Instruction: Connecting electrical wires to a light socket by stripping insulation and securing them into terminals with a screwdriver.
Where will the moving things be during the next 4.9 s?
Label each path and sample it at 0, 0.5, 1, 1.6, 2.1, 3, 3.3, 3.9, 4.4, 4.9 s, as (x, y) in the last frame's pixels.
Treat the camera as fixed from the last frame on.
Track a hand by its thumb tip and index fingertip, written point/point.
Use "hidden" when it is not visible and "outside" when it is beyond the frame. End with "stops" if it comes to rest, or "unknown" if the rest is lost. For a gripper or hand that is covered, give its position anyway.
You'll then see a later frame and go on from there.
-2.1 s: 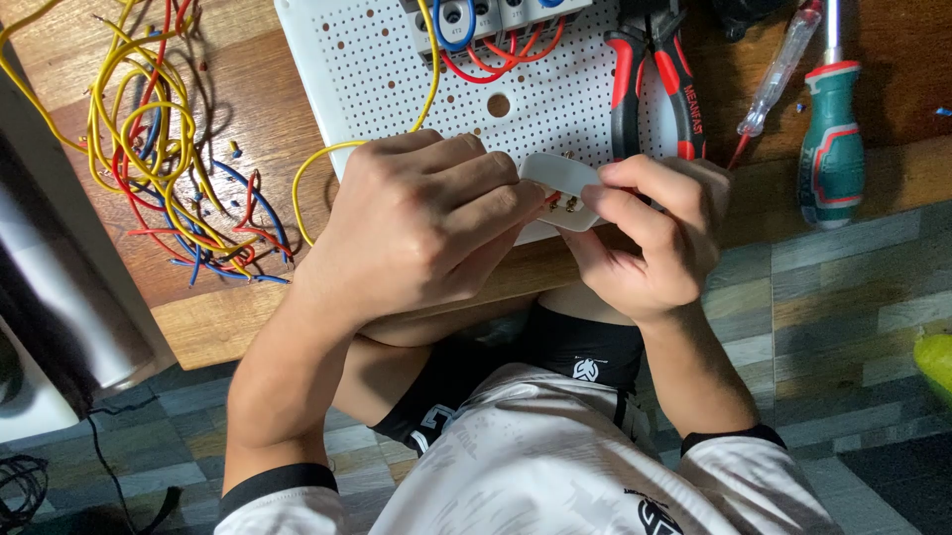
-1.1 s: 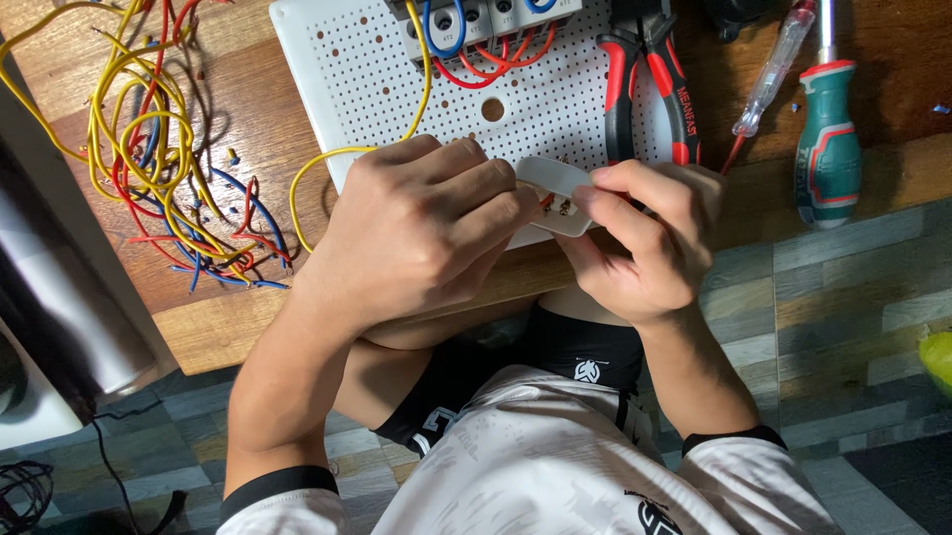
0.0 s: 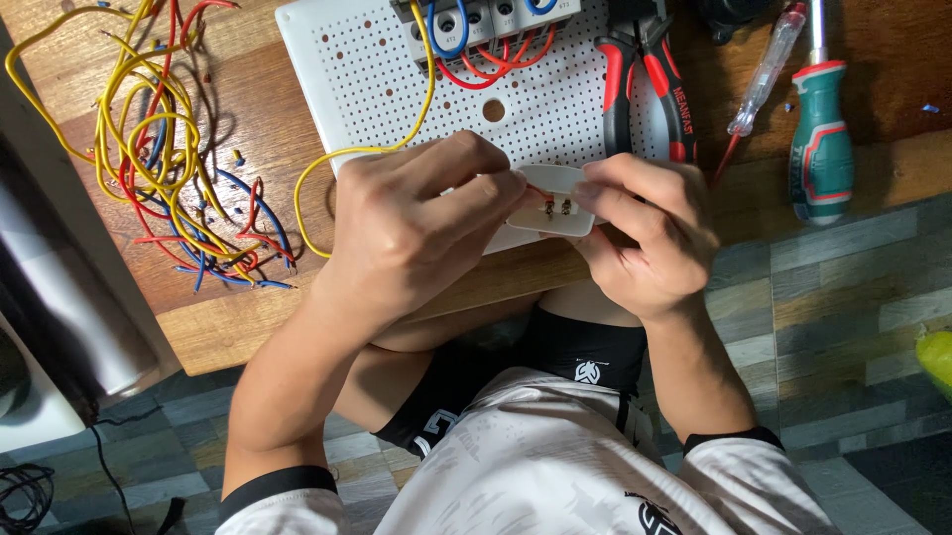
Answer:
white plastic socket: (552, 201) (557, 196) (559, 195) (559, 198) (556, 194) (565, 194) (563, 193) (525, 164) (520, 175) (523, 174)
green and red screwdriver: (821, 125) (821, 125) (821, 125) (821, 125) (821, 125) (821, 125) (821, 125) outside outside (932, 258)
short red wire: (534, 190) (522, 177) (522, 186) (518, 193) (541, 178) (558, 175) (553, 168) hidden hidden hidden
left hand: (515, 190)/(513, 187) (529, 203)/(536, 174) (529, 204)/(522, 191) (542, 204)/(528, 199) (533, 183)/(527, 172) (517, 215)/(529, 175) (515, 215)/(531, 177) (511, 195)/(496, 154) (493, 189)/(493, 165) (498, 189)/(498, 157)
right hand: (562, 193)/(581, 188) (550, 201)/(587, 175) (545, 205)/(583, 174) (549, 205)/(578, 177) (545, 205)/(587, 170) (551, 205)/(601, 162) (560, 229)/(614, 163) outside outside (925, 300)/outside

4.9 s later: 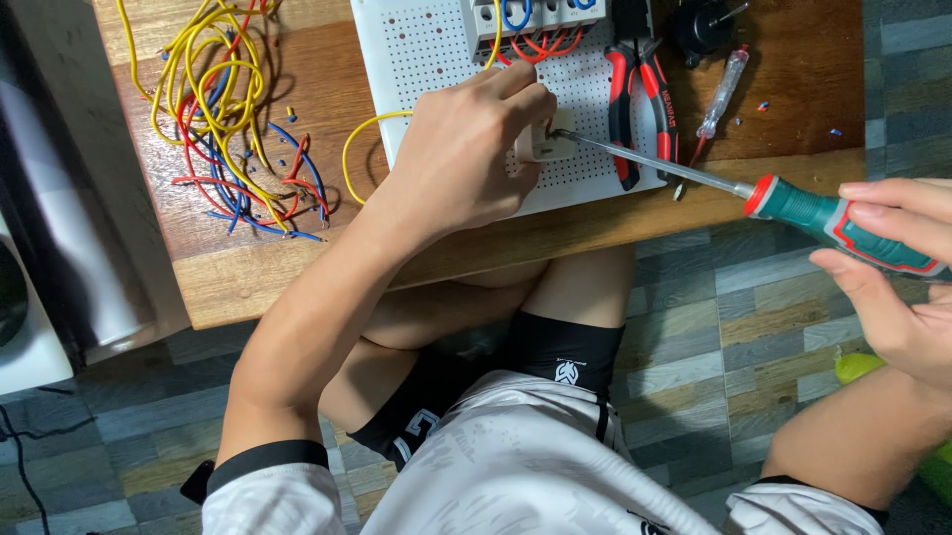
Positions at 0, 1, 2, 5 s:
green and red screwdriver: (826, 217) (834, 213) hidden (847, 174)

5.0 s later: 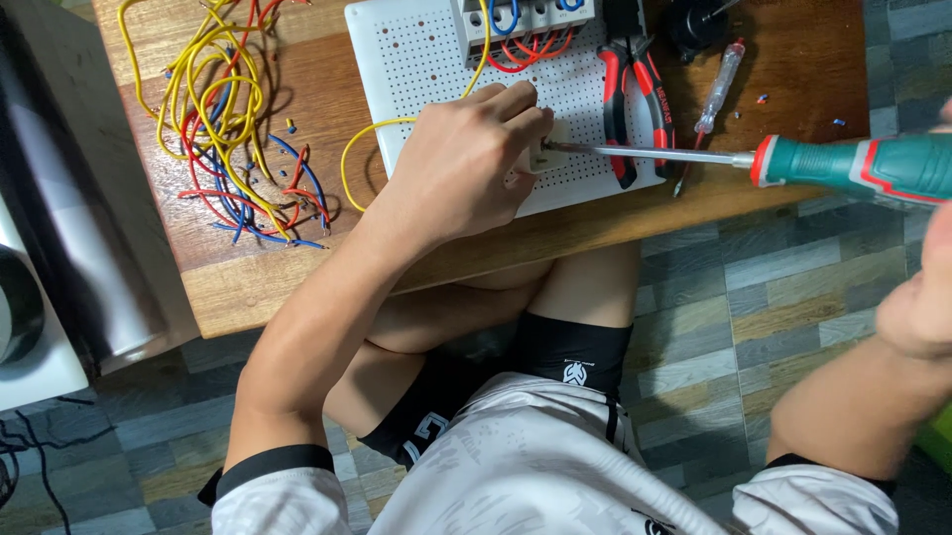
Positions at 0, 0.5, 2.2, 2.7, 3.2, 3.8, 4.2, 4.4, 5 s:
right hand: (942, 207)/(900, 179) (940, 196)/(901, 191) (946, 202)/(904, 157) (926, 206)/(936, 120) (924, 194)/(930, 135) (907, 182)/(939, 132) (870, 193)/(932, 124) (875, 196)/(925, 136) (857, 212)/(934, 139)

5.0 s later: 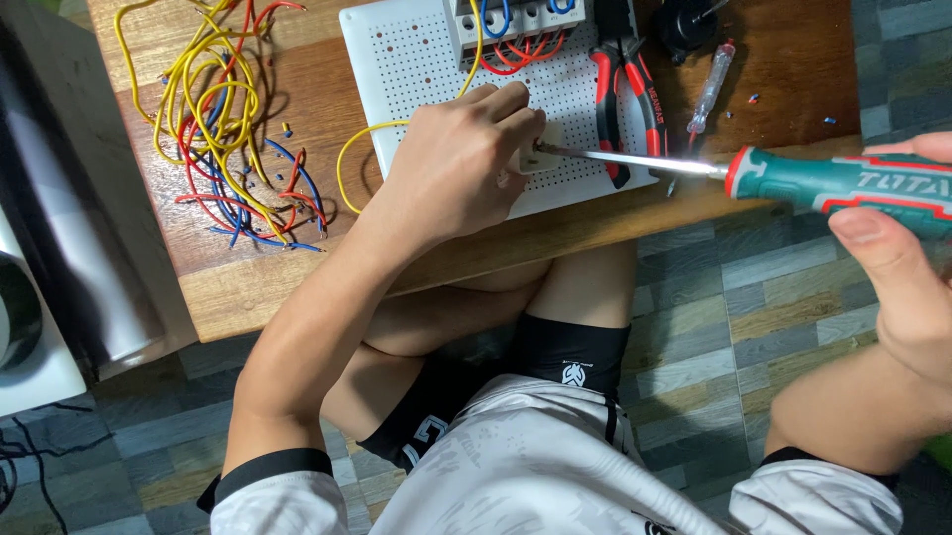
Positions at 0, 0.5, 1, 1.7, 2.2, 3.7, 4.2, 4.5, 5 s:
white plastic socket: (538, 149) (537, 151) (536, 150) (537, 150) (538, 151) (540, 148) (541, 146) (558, 138) (591, 244)
green and red screwdriver: (826, 183) (824, 174) (820, 179) (825, 169) (827, 175) (827, 181) (824, 184) (783, 233) (718, 310)
left hand: (510, 162)/(527, 128) (511, 163)/(525, 130) (511, 163)/(522, 134) (513, 164)/(523, 132) (512, 165)/(522, 133) (514, 161)/(521, 127) (518, 163)/(525, 126) (536, 166)/(546, 124) (573, 272)/(578, 232)
right hand: (844, 217)/(912, 145) (844, 216)/(878, 145) (857, 202)/(927, 142) (851, 190)/(882, 139) (864, 188)/(941, 137) (872, 196)/(867, 176) (876, 197)/(919, 162) unknown

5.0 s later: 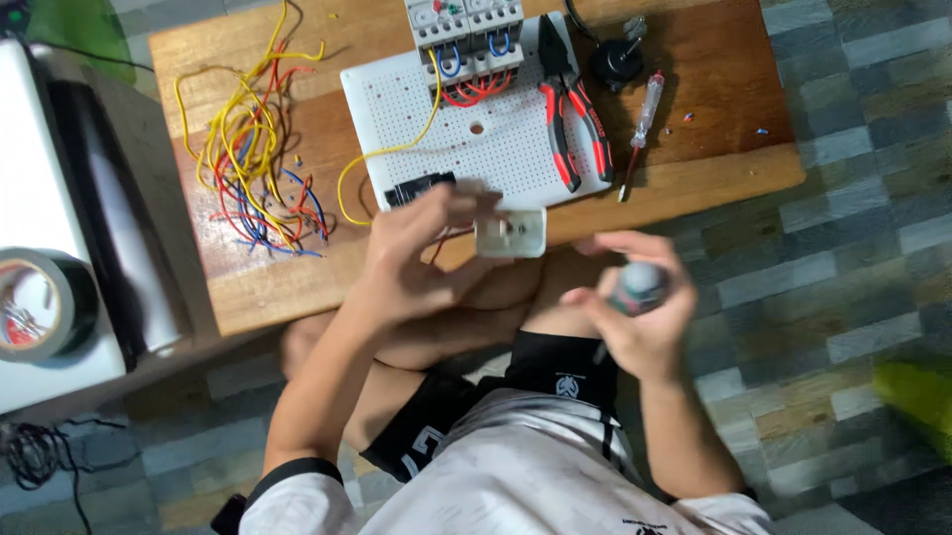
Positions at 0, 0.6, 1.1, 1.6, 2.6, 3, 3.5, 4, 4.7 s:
white plastic socket: (510, 232) (499, 319) (525, 292) (542, 285) (521, 264) (562, 186) (523, 149) (526, 155) (521, 158)
green and red screwdriver: (637, 293) (559, 321) (584, 296) (602, 288) (580, 273) (622, 212) (569, 169) (571, 176) (563, 292)
short red wire: (449, 233) (457, 318) (474, 294) (495, 285) (469, 260) (510, 170) (482, 125) (486, 122) (495, 120)
short red wire: hidden hidden hidden hidden hidden (327, 165) (332, 150) (379, 158) (470, 251)
left hand: (502, 258)/(494, 219) (461, 338)/(452, 323) (378, 313)/(370, 303) (274, 186)/(294, 167) (310, 172)/(312, 152) (316, 168)/(323, 171) (325, 156)/(324, 155) (380, 171)/(375, 174) (468, 269)/(457, 263)
right hand: (584, 292)/(614, 241) (508, 345)/(506, 295) (537, 316)/(537, 263) (548, 307)/(556, 254) (530, 292)/(537, 239) (567, 216)/(585, 157) (524, 178)/(543, 144) (519, 188)/(545, 153) (504, 255)/(533, 252)

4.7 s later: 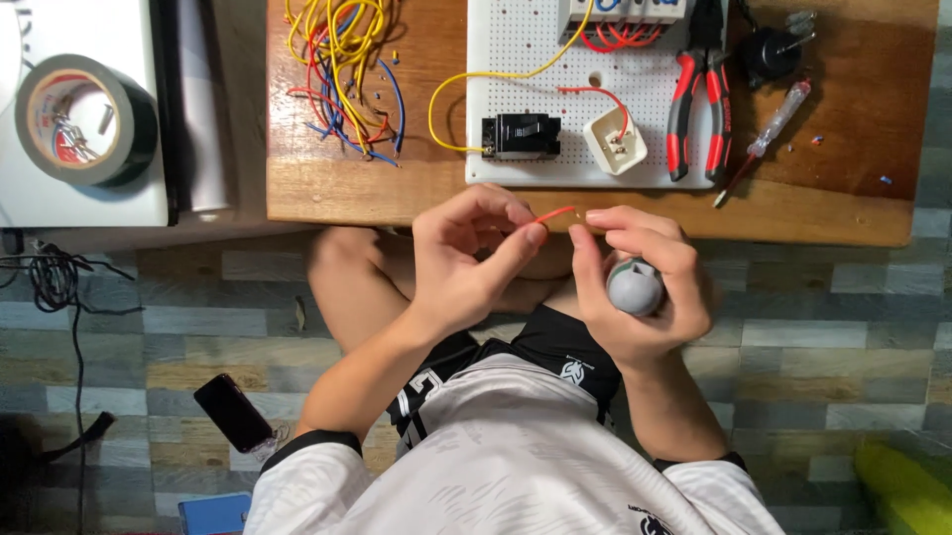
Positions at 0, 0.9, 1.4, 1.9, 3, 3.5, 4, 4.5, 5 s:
green and red screwdriver: (634, 287) (600, 299) (647, 283) (614, 292) outside outside outside (710, 117) (675, 131)
short red wire: (544, 218) (540, 249) (552, 263) (540, 245) outside outside stops
left hand: (536, 236)/(527, 226) (531, 263)/(533, 259) (551, 278)/(546, 270) (541, 251)/(537, 250) outside outside outside outside outside
right hand: (579, 233)/(620, 236) (559, 243)/(589, 250) (578, 281)/(619, 261) (569, 239)/(588, 233) outside outside (797, 57)/outside (649, 176)/(697, 151) (644, 184)/(645, 154)

